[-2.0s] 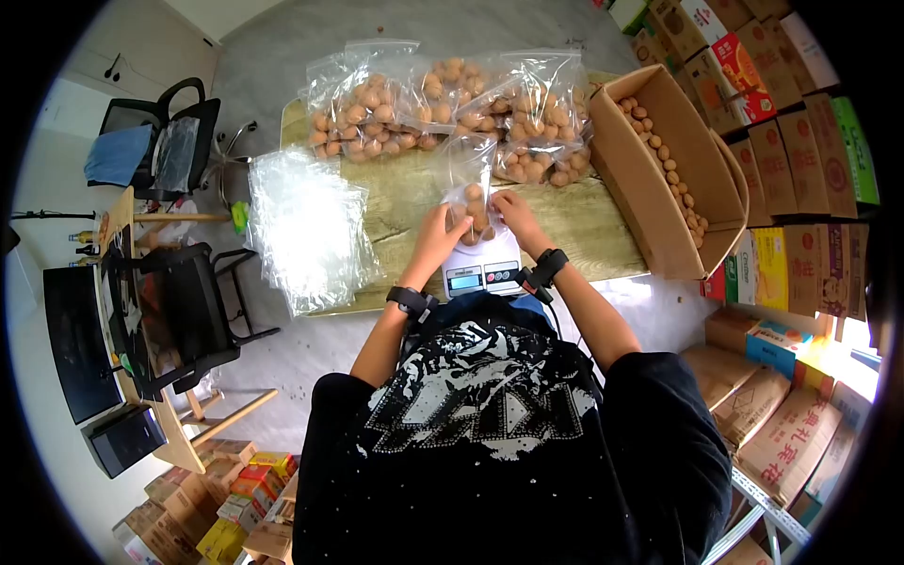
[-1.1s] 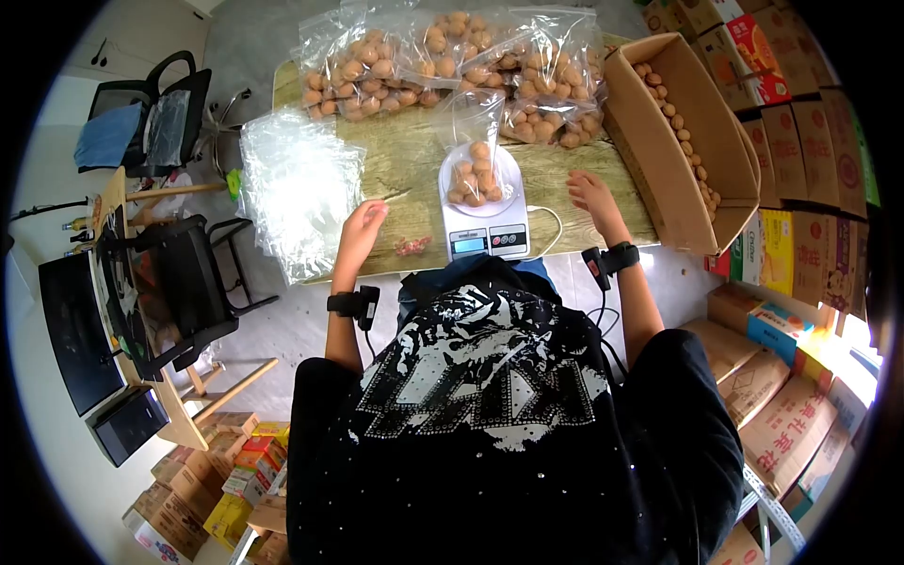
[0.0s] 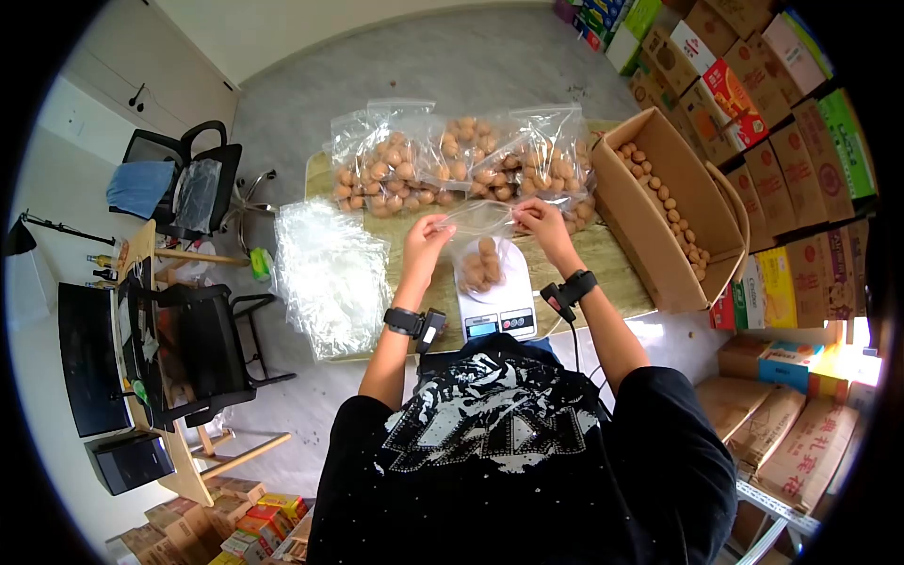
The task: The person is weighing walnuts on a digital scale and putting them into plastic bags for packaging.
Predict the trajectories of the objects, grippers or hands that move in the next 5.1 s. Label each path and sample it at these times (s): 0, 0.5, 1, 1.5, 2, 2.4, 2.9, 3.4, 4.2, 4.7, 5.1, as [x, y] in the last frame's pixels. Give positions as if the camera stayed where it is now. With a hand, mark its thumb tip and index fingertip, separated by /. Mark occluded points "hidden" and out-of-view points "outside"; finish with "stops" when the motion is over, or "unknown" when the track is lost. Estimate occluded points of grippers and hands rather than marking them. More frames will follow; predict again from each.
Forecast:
clear zip bag of walnuts: [482, 254] [498, 260] [515, 243] [486, 276] [484, 262] [494, 261] [500, 261] [495, 253] [503, 257] [501, 264] [498, 257]
left hand: [451, 228]/[448, 217] [453, 234]/[455, 226] [476, 230]/[476, 225] [463, 241]/[459, 235] [462, 236]/[458, 229] [464, 229]/[462, 218] [483, 229]/[476, 221] [485, 231]/[480, 222] [470, 236]/[462, 224] [476, 235]/[472, 227] [481, 232]/[479, 216]
right hand: [517, 213]/[515, 211] [563, 221]/[563, 223] [592, 212]/[597, 197] [516, 234]/[520, 223] [514, 235]/[516, 223] [512, 231]/[516, 219] [511, 231]/[516, 216] [513, 231]/[515, 216] [511, 233]/[516, 219] stops

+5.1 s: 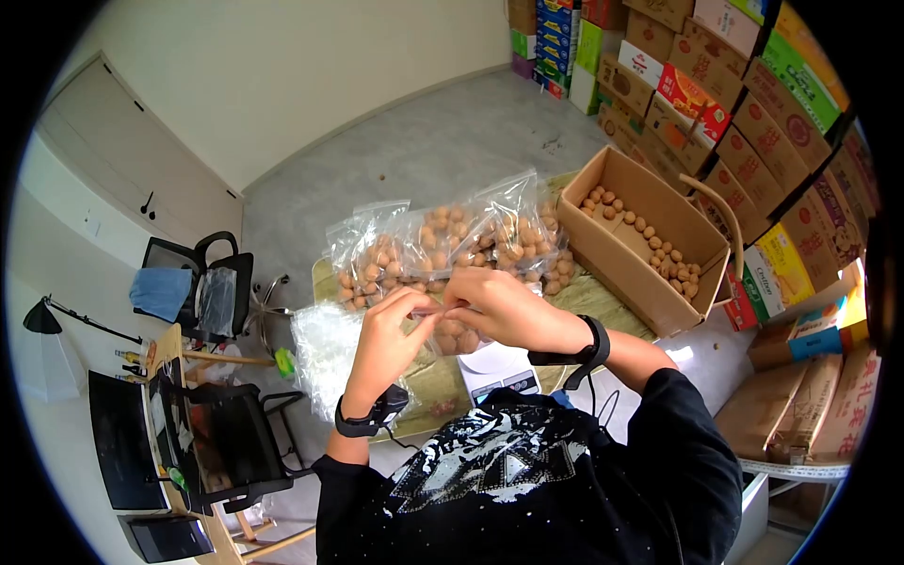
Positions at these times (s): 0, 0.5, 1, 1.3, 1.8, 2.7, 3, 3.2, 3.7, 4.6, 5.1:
clear zip bag of walnuts: [455, 335] [460, 333] [472, 323] [486, 336] [505, 332] [485, 338] [474, 330] [467, 310] [413, 224] [420, 234] [420, 234]
left hand: [436, 318]/[431, 306] [431, 314]/[426, 305] [451, 314]/[444, 309] [465, 318]/[456, 312] [474, 314]/[468, 310] [431, 378]/[416, 348] [456, 331]/[477, 322] [445, 311]/[471, 316] [382, 219]/[387, 219] [369, 370]/[346, 367] [364, 363]/[363, 357]
right hand: [453, 316]/[454, 305] [473, 304]/[474, 293] [483, 305]/[486, 294] [485, 305]/[490, 298] [494, 307]/[498, 299] [519, 310]/[520, 305] [479, 280]/[474, 273] [506, 267]/[488, 266] [426, 214]/[421, 217] [517, 281]/[515, 284] [515, 294]/[512, 292]

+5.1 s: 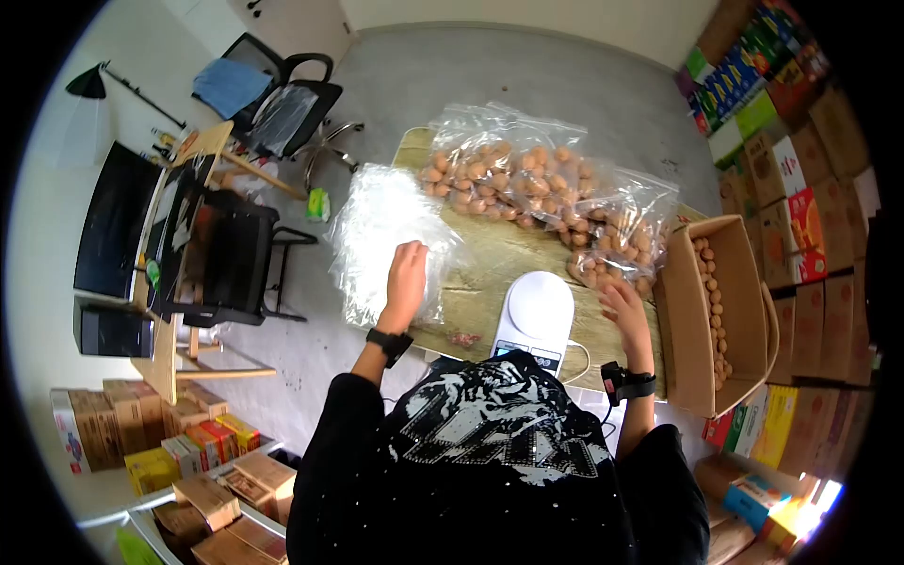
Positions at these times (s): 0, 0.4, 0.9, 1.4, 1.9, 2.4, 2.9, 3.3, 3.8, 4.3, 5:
clear zip bag: [412, 254] [526, 268] [605, 308] [700, 304] [729, 321] [712, 326] [703, 321] [687, 322] [681, 312] [683, 316] [712, 332]
handful of walnuts: hidden hidden hidden hidden hidden hidden hidden [713, 248] [691, 247] [694, 247] [753, 322]
left hand: [423, 258]/[426, 251] [501, 280]/[516, 267] [589, 299]/[585, 306] [674, 316]/[670, 314] [722, 314]/[716, 311] [700, 334]/[697, 329] [684, 320]/[669, 338] [685, 323]/[672, 339] [676, 323]/[663, 339] [678, 326]/[664, 341] [715, 324]/[700, 337]
right hand: [609, 287]/[603, 282] [569, 279]/[567, 280] [631, 300]/[633, 312] [715, 313]/[718, 320] [731, 320]/[730, 327] [721, 322]/[720, 324] [721, 315]/[723, 316] [706, 251]/[714, 238] [674, 251]/[684, 245] [680, 260]/[688, 244] [762, 302]/[748, 303]

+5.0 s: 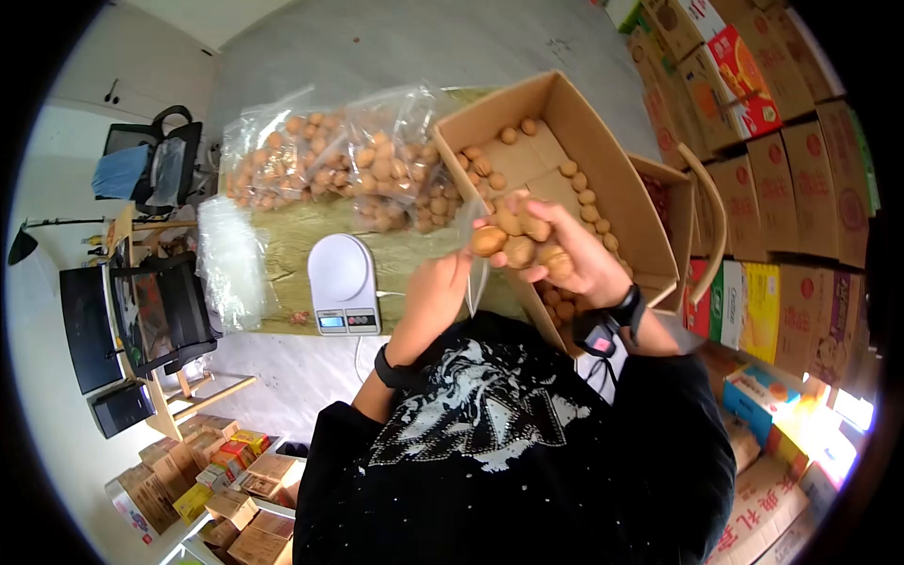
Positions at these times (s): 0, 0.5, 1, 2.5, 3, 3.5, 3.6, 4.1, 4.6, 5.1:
clear zip bag: [473, 261] [464, 249] [454, 249] [449, 264] [456, 276] [443, 275] [438, 278] [405, 279] [428, 283] [417, 292]
handful of walnuts: [518, 237] [502, 278] [499, 291] [501, 283] [470, 276] [436, 269] [431, 276] [397, 276] hidden hidden
handful of walnuts: [518, 131] [518, 131] [518, 131] [518, 131] [518, 131] [518, 131] [518, 131] [515, 137] [424, 289] hidden
left hand: [466, 251]/[463, 270] [460, 258]/[453, 267] [468, 274]/[460, 282] [472, 291]/[469, 298] [459, 284]/[455, 293] [423, 284]/[424, 297] [418, 286]/[420, 296] [384, 291]/[390, 301] [405, 291]/[409, 303] [399, 306]/[405, 315]
right hand: [529, 198]/[499, 210] [484, 266]/[474, 269] [481, 258]/[473, 287] [495, 249]/[477, 265] [482, 271]/[468, 272] [510, 171]/[519, 158] [505, 160]/[520, 128] [502, 140]/[515, 134] [440, 291]/[416, 267] [470, 167]/[468, 148]

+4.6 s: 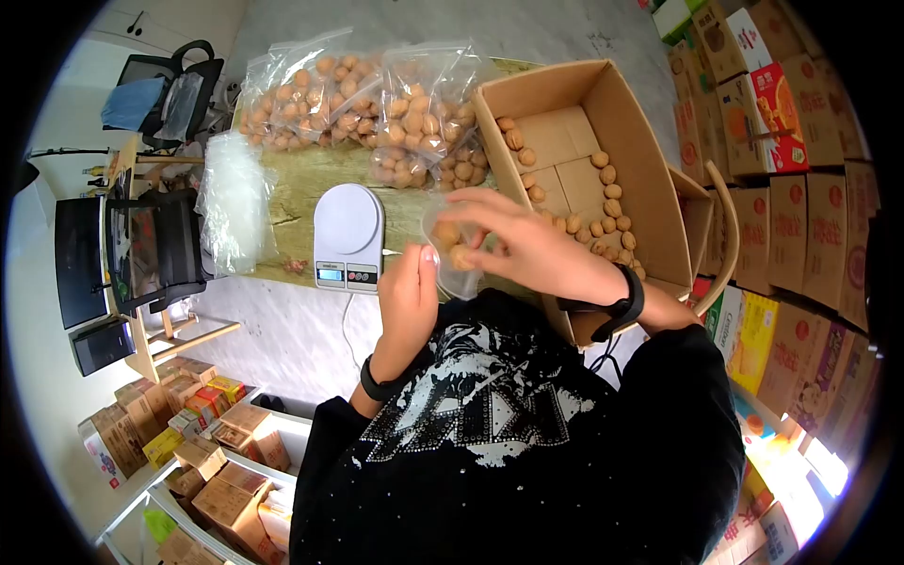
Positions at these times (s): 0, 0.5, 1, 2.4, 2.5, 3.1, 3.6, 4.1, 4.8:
clear zip bag: [451, 246] [437, 254] [439, 252] [398, 287] [372, 268] [345, 206] stops
left hand: [428, 250]/[429, 264] [419, 265]/[422, 276] [417, 261]/[418, 274] [333, 294]/[334, 294] [281, 248]/[299, 239] [323, 218]/[323, 209] [315, 219]/[315, 215] [255, 232]/[260, 230] [259, 230]/[264, 231]
right hand: [471, 255]/[450, 224] [502, 137]/[503, 118] [519, 126]/[517, 116] [405, 291]/[384, 278] [367, 261]/[361, 255] [344, 179]/[350, 186] [351, 195]/[364, 196] [414, 227]/[420, 231] [406, 226]/[415, 230]

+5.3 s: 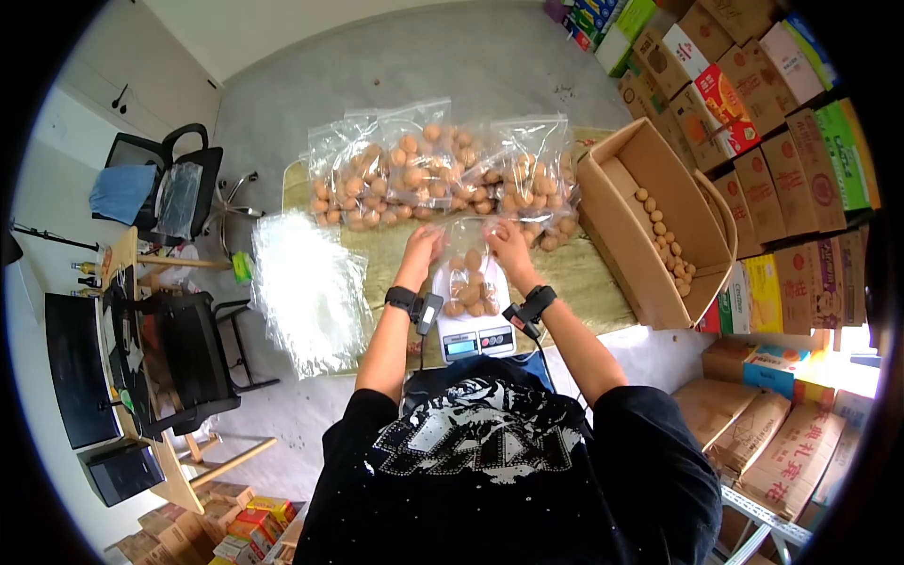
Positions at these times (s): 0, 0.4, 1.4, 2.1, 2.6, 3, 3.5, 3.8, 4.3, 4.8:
clear zip bag: [468, 274] [461, 281] [487, 286] [487, 299] [473, 296] [489, 284] [516, 313] [507, 311] [512, 299] [526, 306]
left hand: [437, 230]/[438, 228] [423, 252]/[425, 248] [453, 269]/[452, 257] [467, 283]/[463, 270] [439, 267]/[437, 259] [421, 267]/[418, 252] [517, 305]/[515, 293] [506, 296]/[507, 286] [506, 291]/[513, 280] [514, 298]/[511, 293]
right hand: [485, 233]/[490, 223] [496, 242]/[493, 234] [542, 264]/[551, 237] [511, 291]/[513, 275] [560, 268]/[562, 261] [584, 265]/[581, 263] [552, 307]/[555, 299] [536, 302]/[543, 293] [534, 293]/[540, 284] [555, 296]/[562, 287]

